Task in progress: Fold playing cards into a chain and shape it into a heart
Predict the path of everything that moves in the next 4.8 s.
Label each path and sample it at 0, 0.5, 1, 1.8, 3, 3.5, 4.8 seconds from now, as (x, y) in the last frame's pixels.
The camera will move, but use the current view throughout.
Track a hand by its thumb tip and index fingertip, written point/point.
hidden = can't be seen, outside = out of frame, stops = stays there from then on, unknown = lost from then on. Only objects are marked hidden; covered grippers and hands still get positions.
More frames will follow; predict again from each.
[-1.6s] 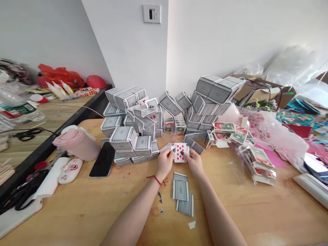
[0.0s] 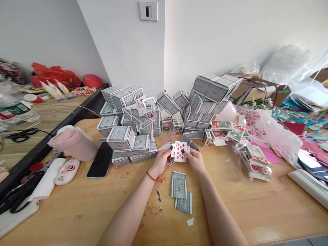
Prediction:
right hand: (184, 152)/(181, 151) (181, 153)/(179, 153) (181, 154)/(180, 152) (177, 155)/(177, 156) (180, 153)/(179, 149) (182, 149)/(175, 148) (182, 150)/(179, 157)

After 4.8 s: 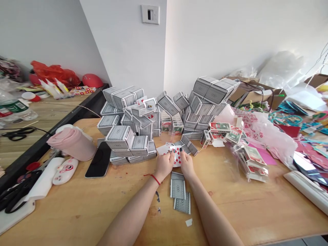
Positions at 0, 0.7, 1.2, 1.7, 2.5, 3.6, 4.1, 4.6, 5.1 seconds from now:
left hand: (173, 152)/(172, 162) (170, 150)/(172, 159) (173, 151)/(171, 162) (171, 150)/(172, 148) (170, 151)/(172, 151) (169, 154)/(172, 156) (170, 153)/(175, 151) (174, 152)/(175, 155) (173, 150)/(174, 156)
right hand: (181, 151)/(178, 158) (178, 152)/(175, 156) (180, 152)/(180, 147) (182, 151)/(181, 149) (179, 152)/(179, 149) (182, 151)/(179, 153) (179, 153)/(181, 158) (176, 154)/(176, 155) (177, 154)/(176, 155)

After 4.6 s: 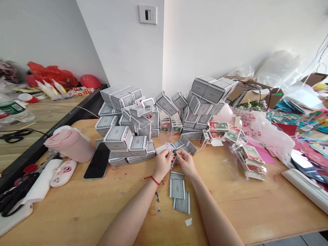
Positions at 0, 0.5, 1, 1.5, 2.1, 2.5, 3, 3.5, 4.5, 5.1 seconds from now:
red diamonds playing card: (173, 159) (174, 159) (176, 152) (173, 155) (173, 160) (173, 152) (171, 154) (170, 153) (169, 155) (170, 157)
left hand: (173, 153)/(174, 156) (172, 151)/(174, 156) (173, 153)/(174, 152) (169, 150)/(170, 154) (171, 152)/(172, 154) (168, 150)/(171, 150) (165, 151)/(169, 154) (165, 152)/(168, 153) (167, 150)/(169, 154) (169, 152)/(169, 147)
right hand: (176, 154)/(175, 155) (176, 154)/(175, 155) (183, 150)/(183, 148) (177, 153)/(176, 149) (175, 155)/(173, 154) (179, 151)/(178, 152) (175, 153)/(176, 154) (175, 154)/(174, 151) (174, 155)/(175, 155) (174, 154)/(172, 155)

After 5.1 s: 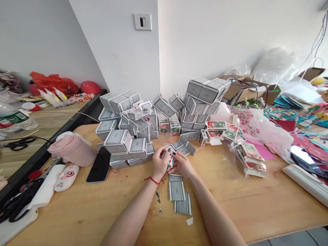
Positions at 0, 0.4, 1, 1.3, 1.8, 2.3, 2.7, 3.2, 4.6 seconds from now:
red diamonds playing card: (170, 158) (170, 155) (171, 157) (170, 157) (172, 158) (172, 158) (172, 157) (171, 154) (174, 151)
left hand: (169, 152)/(169, 148) (170, 151)/(171, 150) (171, 153)/(171, 157) (171, 151)/(171, 156) (172, 152)/(175, 156) (172, 154)/(172, 156) (171, 152)/(171, 157) (166, 148)/(169, 155) (167, 151)/(170, 148)
right hand: (174, 154)/(172, 156) (174, 154)/(175, 157) (174, 156)/(175, 158) (173, 157)/(175, 158) (172, 156)/(173, 158) (172, 158)/(173, 157) (172, 157)/(172, 158) (176, 153)/(177, 154) (180, 150)/(176, 152)

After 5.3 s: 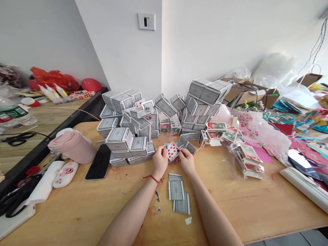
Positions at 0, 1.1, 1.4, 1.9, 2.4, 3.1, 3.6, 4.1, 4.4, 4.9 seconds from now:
red diamonds playing card: (172, 152) (179, 152) (180, 149) (175, 150) (176, 150) (175, 152) (175, 153) (177, 149) (177, 150) (175, 148)
left hand: (166, 149)/(167, 150) (173, 152)/(177, 153) (176, 155)/(173, 154) (175, 157)/(174, 156) (174, 159)/(174, 159) (174, 161)/(173, 161) (174, 161)/(174, 162) (171, 151)/(173, 154) (171, 149)/(174, 152) (175, 155)/(171, 153)
right hand: (178, 151)/(176, 150) (186, 148)/(184, 147) (187, 149)/(188, 148) (182, 148)/(175, 149) (180, 149)/(176, 146) (177, 151)/(176, 145) (177, 153)/(175, 149) (178, 151)/(181, 143) (176, 155)/(179, 143) (179, 152)/(181, 143)

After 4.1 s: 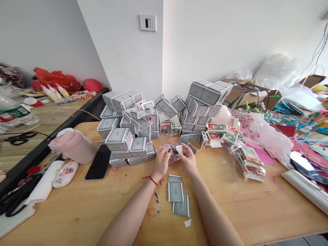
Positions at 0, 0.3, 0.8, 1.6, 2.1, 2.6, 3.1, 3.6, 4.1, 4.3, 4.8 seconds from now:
left hand: (171, 152)/(173, 155) (171, 150)/(174, 154) (175, 157)/(171, 154) (172, 158)/(173, 145) (170, 158)/(172, 147) (173, 160)/(175, 147) (173, 159)/(176, 148) (173, 159)/(176, 148) (172, 158)/(173, 146) (173, 159)/(176, 147) (173, 154)/(172, 150)
right hand: (178, 153)/(181, 144) (176, 156)/(179, 144) (179, 153)/(182, 144) (180, 152)/(175, 149) (178, 154)/(173, 151) (178, 154)/(174, 152) (178, 155)/(175, 153) (178, 155)/(176, 156) (176, 158)/(173, 153) (176, 157)/(175, 153) (175, 154)/(176, 155)

